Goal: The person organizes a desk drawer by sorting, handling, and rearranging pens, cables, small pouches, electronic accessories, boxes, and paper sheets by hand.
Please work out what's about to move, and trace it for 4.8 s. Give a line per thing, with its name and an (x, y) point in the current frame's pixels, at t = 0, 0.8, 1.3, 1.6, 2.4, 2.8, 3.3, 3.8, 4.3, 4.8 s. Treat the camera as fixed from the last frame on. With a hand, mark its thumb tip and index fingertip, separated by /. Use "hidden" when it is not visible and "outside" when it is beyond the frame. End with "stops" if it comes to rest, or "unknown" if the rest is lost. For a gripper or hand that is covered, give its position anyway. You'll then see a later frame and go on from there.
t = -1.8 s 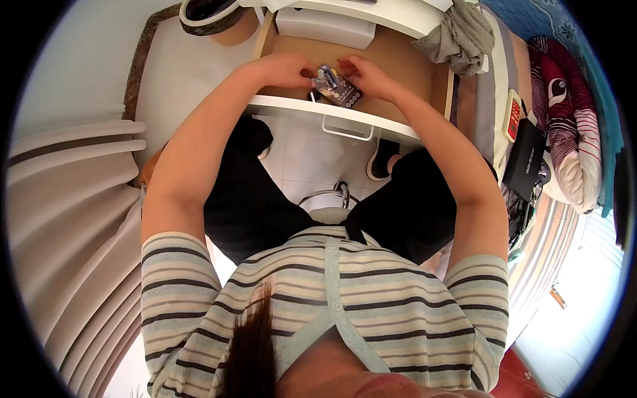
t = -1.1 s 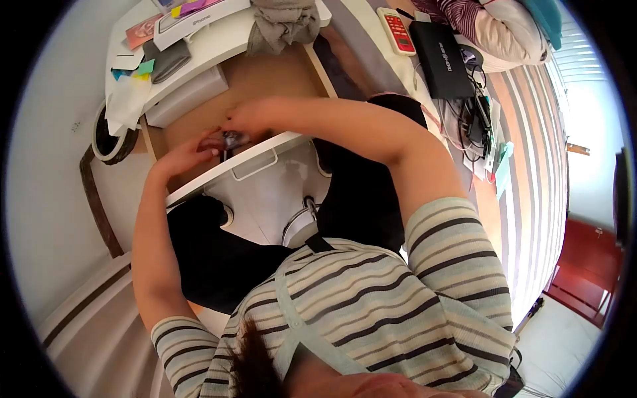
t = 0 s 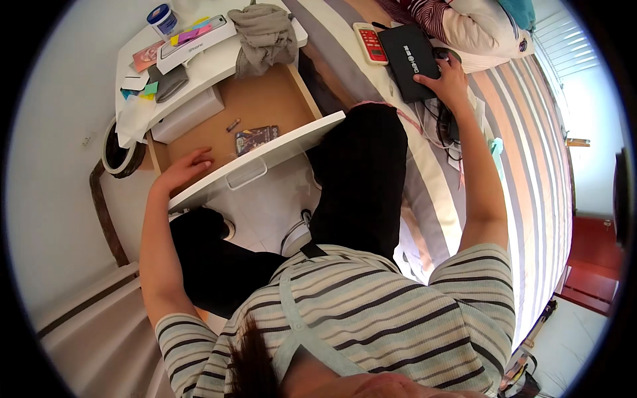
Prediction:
black HERO box: (410, 63) (395, 56) (260, 101) (261, 94) (269, 103) (257, 110) (252, 112) (224, 123) (196, 146) (198, 140)
left hand: (207, 164)/(210, 149) (203, 160)/(204, 145) (203, 159)/(204, 144) (207, 162)/(209, 146) (207, 151)/(205, 133) (223, 136)/(219, 120) (219, 140)/(217, 116) (223, 168)/(223, 169) (214, 164)/(219, 166) (219, 165)/(218, 156)
right hand: (419, 76)/(443, 55) (413, 77)/(433, 51) (261, 91)/(279, 76) (262, 84)/(277, 69) (273, 87)/(274, 75) (265, 106)/(254, 79) (274, 122)/(248, 93) (240, 139)/(221, 106) (208, 151)/(187, 133) (234, 133)/(232, 124)

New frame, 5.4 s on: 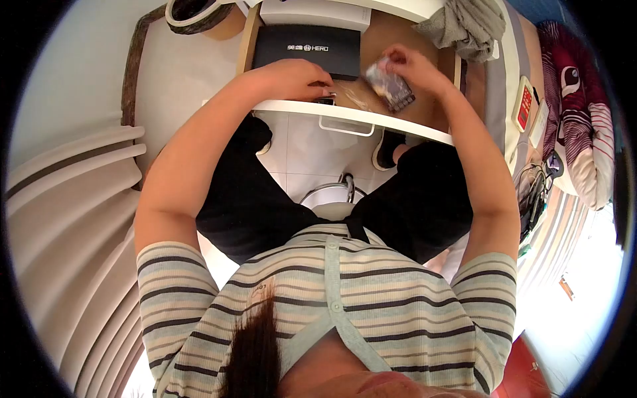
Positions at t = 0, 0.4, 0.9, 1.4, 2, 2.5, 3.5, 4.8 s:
battery blister pack: (389, 85) (397, 56) (376, 34) (378, 27) stops
light blue card: hidden hidden (518, 267) (518, 267) (517, 275) (530, 274) (397, 126) (359, 71)
clear plastic pouch: hidden hidden (522, 204) (522, 204) (522, 204) (522, 204) (522, 204) (542, 221)
left hand: (325, 93)/(329, 85) (322, 94)/(328, 81) (320, 95)/(325, 78) (323, 97)/(328, 81) (322, 84)/(324, 73) (334, 58)/(338, 48) (395, 125)/(396, 104) (335, 67)/(353, 48)
right hand: (381, 67)/(381, 60) (391, 74)/(403, 36) (376, 59)/(373, 46) (367, 64)/(364, 49) (521, 254)/(536, 255) (527, 295)/(527, 286) (443, 170)/(443, 150) (538, 229)/(545, 231)

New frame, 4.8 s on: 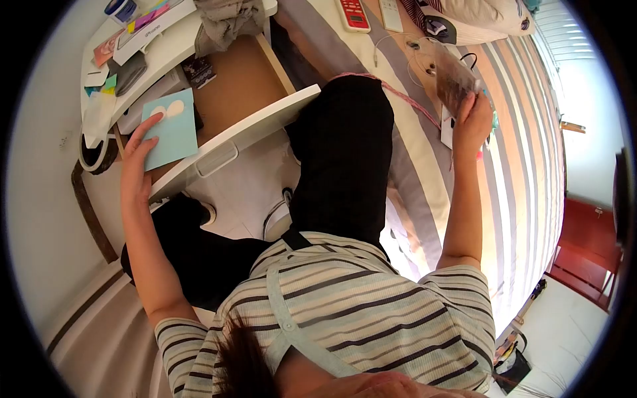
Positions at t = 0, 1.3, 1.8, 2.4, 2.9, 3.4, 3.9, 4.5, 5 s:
battery blister pack: (199, 72) (199, 72) (195, 67) (213, 105) (211, 94) (199, 70) (207, 70) stops
light blue card: (168, 129) (135, 152) (130, 151) (125, 157) (125, 153) (138, 142) (168, 111) (217, 69) (151, 107)
clear plastic pouch: (454, 82) (180, 109) (181, 126) (195, 120) (198, 96) (207, 65) (217, 63) (229, 60) (229, 60)
left hand: (154, 141)/(160, 118) (125, 145)/(132, 137) (122, 144)/(129, 136) (115, 148)/(120, 138) (121, 145)/(125, 135) (134, 139)/(137, 131) (162, 127)/(151, 94) (182, 138)/(174, 114) (154, 125)/(142, 117)
right hand: (465, 94)/(474, 89) (238, 81)/(205, 85) (192, 84)/(201, 56) (239, 113)/(206, 81) (237, 107)/(199, 100) (213, 81)/(195, 63) (202, 121)/(202, 84) (241, 65)/(244, 55) (176, 92)/(178, 88)

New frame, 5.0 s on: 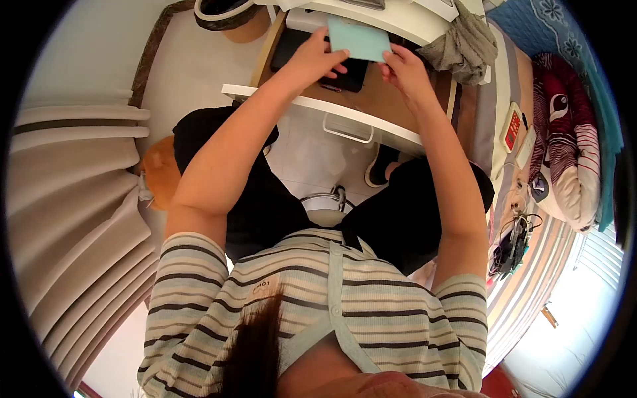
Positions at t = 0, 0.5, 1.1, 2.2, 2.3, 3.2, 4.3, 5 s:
light blue card: (358, 40) (341, 57) (324, 53) (310, 56) stops
gray capped pen: hidden hidden hidden hidden hidden (482, 213) (488, 207) (475, 186)
black charger with cable: hidden hidden hidden (518, 238) (520, 237) (471, 237) (425, 91) (397, 109)
left hand: (352, 56)/(333, 33) (324, 43)/(324, 39) (305, 68)/(333, 55) (381, 114)/(403, 89) (378, 120)/(403, 97) (487, 234)/(486, 227) (468, 72)/(471, 69) (412, 88)/(424, 73)
right hand: (383, 53)/(378, 48) (375, 45)/(371, 36) (358, 50)/(359, 43) (508, 235)/(522, 232) (506, 234)/(515, 229) (455, 240)/(470, 238) (485, 224)/(487, 196) (464, 210)/(468, 186)

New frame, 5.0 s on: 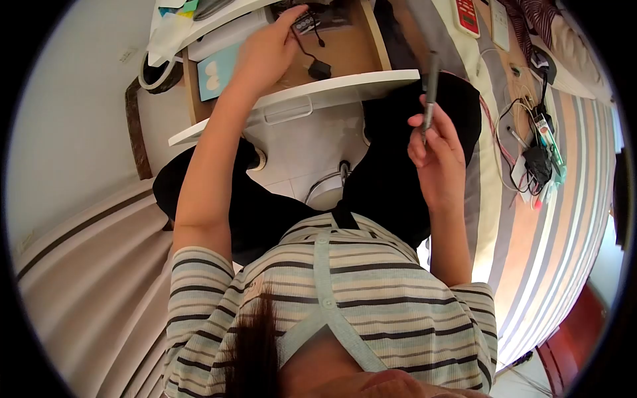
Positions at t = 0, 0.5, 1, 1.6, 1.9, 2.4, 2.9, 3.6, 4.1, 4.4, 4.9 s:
gray capped pen: (430, 96) (367, 129) (455, 102) (299, 137) (289, 144) (270, 163) (230, 188) (263, 138) (303, 142) (301, 156) (314, 155)
left hand: (296, 41)/(301, 19) (336, 144)/(328, 128) (240, 137)/(238, 138) (276, 150)/(288, 144) (276, 150)/(285, 129) (197, 126)/(247, 100) (164, 133)/(221, 85) (243, 137)/(272, 110) (273, 157)/(285, 136) (286, 163)/(297, 144) (302, 162)/(307, 143)
right hand: (430, 132)/(424, 100) (380, 125)/(374, 128) (518, 108)/(502, 108) (363, 118)/(359, 113) (351, 133)/(346, 122) (339, 153)/(328, 142) (296, 180)/(275, 175) (353, 121)/(342, 108) (350, 136)/(342, 120) (326, 164)/(320, 146) (337, 157)/(334, 132)

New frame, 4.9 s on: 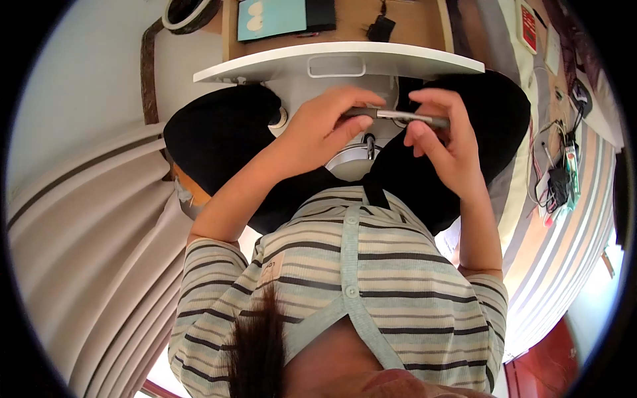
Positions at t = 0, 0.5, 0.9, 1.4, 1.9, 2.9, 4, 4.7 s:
gray capped pen: (396, 114) (439, 126) (554, 237) (542, 244) stops
black plastic bag roll: (557, 186) (557, 186) (557, 186) (560, 183) (574, 194) (519, 175) outside outside
left hand: (369, 120)/(378, 101) (417, 122)/(422, 130) (457, 114)/(456, 106) (449, 101)/(451, 94) (505, 137)/(506, 129) (516, 157)/(525, 143) (270, 31)/(279, 8) outside
right hand: (413, 124)/(413, 98) (475, 136)/(463, 124) (558, 261)/(556, 256) (560, 199)/(570, 195) (582, 220)/(575, 211) (535, 179)/(541, 165) (552, 158)/(566, 148) (570, 190)/(579, 182)

